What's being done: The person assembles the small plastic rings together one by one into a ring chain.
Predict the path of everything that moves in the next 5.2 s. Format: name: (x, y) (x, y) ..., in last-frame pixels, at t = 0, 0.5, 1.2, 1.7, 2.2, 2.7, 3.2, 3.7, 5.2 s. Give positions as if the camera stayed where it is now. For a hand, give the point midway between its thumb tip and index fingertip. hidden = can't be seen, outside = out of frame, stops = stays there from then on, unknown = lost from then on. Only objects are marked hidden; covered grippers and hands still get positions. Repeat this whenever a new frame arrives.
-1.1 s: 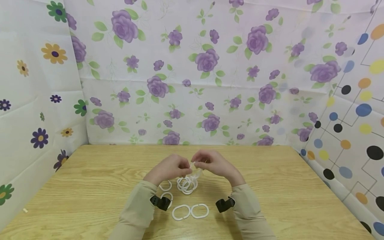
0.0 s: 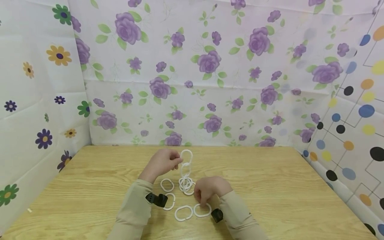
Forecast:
white plastic ring: (187, 157) (186, 158) (187, 161) (191, 163) (191, 165) (190, 166) (190, 166) (191, 167) hidden
white plastic ring: (202, 210) (199, 199) (198, 174) (197, 174) (198, 173) (198, 171) (198, 172) (198, 173) (198, 169)
left hand: (180, 161) (180, 160) (182, 161) (185, 163) (186, 164) (185, 165) (186, 165) (186, 166) (186, 178)
right hand: (200, 202) (198, 191) (196, 167) (195, 165) stops

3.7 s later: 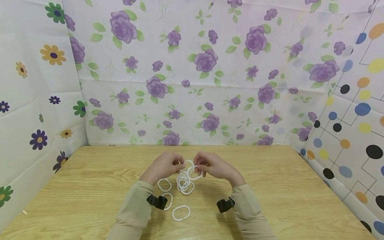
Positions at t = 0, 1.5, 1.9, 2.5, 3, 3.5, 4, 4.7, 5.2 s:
white plastic ring: (195, 173) (195, 169) (193, 172) (187, 172) (185, 169) (185, 168) (185, 168) (186, 169) (187, 170)
white plastic ring: (181, 213) (181, 213) (181, 213) (181, 213) (181, 213) (184, 214) (183, 199) (191, 171) (191, 162)
left hand: (183, 166) (184, 177) (185, 172) (180, 171) stops
right hand: (193, 165) (193, 163) (191, 165) (187, 176) (183, 199) (187, 203) (185, 190) (191, 164) (191, 155)

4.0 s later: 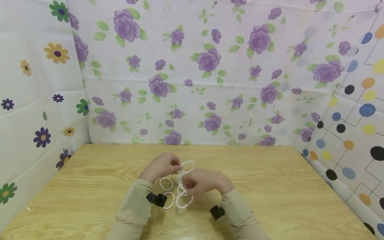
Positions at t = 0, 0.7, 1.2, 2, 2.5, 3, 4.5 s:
white plastic ring: (185, 199) (193, 171) (193, 162) (190, 160) (190, 162) (196, 162) (193, 169)
right hand: (187, 189) (193, 163) (193, 154) (192, 158) (190, 163) (195, 157) (187, 160)

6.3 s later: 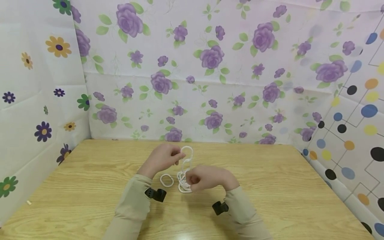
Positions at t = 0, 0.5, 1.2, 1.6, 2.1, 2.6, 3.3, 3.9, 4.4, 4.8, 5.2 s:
white plastic ring chain: (184, 179) (187, 180) (187, 181) (187, 181) (187, 180) (189, 182) (191, 182) (189, 180) (190, 172) stops
white plastic ring: (187, 187) (200, 168) (197, 149) (195, 147) (198, 149) (198, 164) (197, 169) (193, 160) (192, 156) stops
white plastic ring: (167, 181) (167, 181) (167, 181) (167, 181) (167, 181) (167, 181) (167, 181) (167, 181) (167, 181) (167, 181) (175, 190)
left hand: (180, 158) (181, 158) (183, 158) (183, 157) (185, 164) (193, 164) (193, 169) (186, 159) stops
right hand: (191, 184) (204, 167) (199, 151) (197, 150) (199, 148) (196, 157) (194, 165) (194, 156) (170, 189) (170, 190) (177, 196)

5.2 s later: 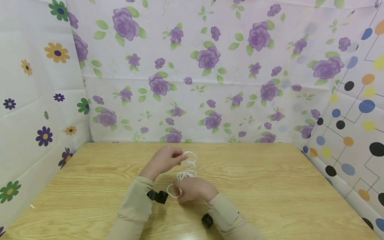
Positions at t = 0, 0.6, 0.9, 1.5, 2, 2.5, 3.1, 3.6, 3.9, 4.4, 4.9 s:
white plastic ring: (190, 157) (189, 157) (188, 157) (188, 157) (191, 159) (191, 159) (189, 159) (191, 159) (191, 159) (189, 162) (193, 165)
white plastic ring: (175, 191) (180, 190) (192, 184) (197, 155) (200, 150) (199, 151) (198, 152) (197, 153) (195, 155) (196, 160) (200, 158)
right hand: (177, 196) (184, 191) (189, 180) (200, 159) (201, 153) (200, 155) (199, 157) (199, 156) (198, 157) (197, 155) (202, 153)

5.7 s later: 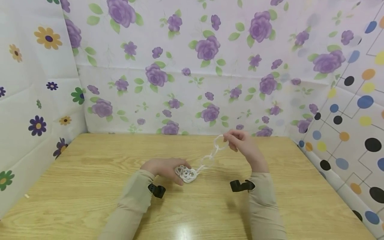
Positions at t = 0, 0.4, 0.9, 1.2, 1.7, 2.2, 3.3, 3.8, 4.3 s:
white plastic ring chain: (192, 171) (200, 170) (202, 171) (200, 171) (204, 160) (202, 160) (209, 160) (202, 157) (200, 157)
white plastic ring: (217, 150) (226, 151) (230, 151) (232, 150) (239, 147) (238, 147) (248, 152) (242, 151) (238, 156)
white plastic ring: (221, 142) (233, 140) (237, 141) (240, 140) (251, 141) (250, 142) (256, 144) (254, 148) (250, 153)
left hand: (185, 173) (185, 170) (186, 176) (176, 175) (164, 172) (169, 161) (157, 155) (146, 156) (142, 157)
right hand: (221, 137) (232, 135) (236, 135) (241, 136) (252, 138) (251, 139) (256, 140) (256, 145) (251, 151)

